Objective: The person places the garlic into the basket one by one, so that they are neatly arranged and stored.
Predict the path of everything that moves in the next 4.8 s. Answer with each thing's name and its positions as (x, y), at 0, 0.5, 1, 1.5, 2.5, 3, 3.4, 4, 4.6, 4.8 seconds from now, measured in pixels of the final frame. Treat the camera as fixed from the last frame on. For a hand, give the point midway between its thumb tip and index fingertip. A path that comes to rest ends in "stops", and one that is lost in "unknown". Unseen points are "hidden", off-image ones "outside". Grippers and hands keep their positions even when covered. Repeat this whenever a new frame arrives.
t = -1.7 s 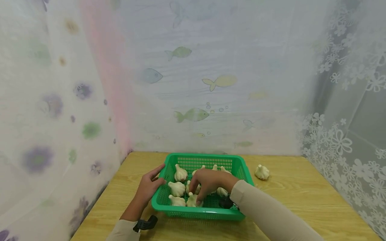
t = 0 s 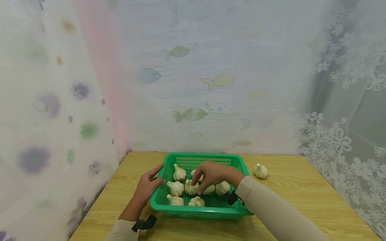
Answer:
right hand: (193, 189) (206, 179) (222, 171) (243, 166) (265, 168) (260, 171) (258, 173) (257, 175) (258, 174) (258, 172)

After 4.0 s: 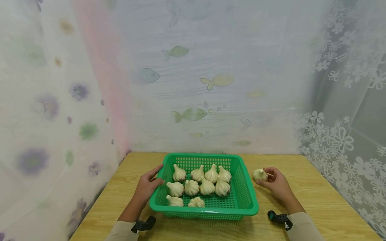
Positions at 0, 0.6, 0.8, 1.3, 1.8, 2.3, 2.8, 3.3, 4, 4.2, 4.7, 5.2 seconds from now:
white garlic bulb: (260, 176) (260, 177) (260, 175) (262, 169) (262, 164) (251, 159) (234, 158) (222, 168) (218, 183) (217, 188) (216, 196) (216, 200)
right hand: (258, 175) (258, 174) (259, 172) (260, 166) (260, 161) (247, 156) (231, 157) (220, 167) (215, 180) (214, 184) (211, 192) (212, 197)

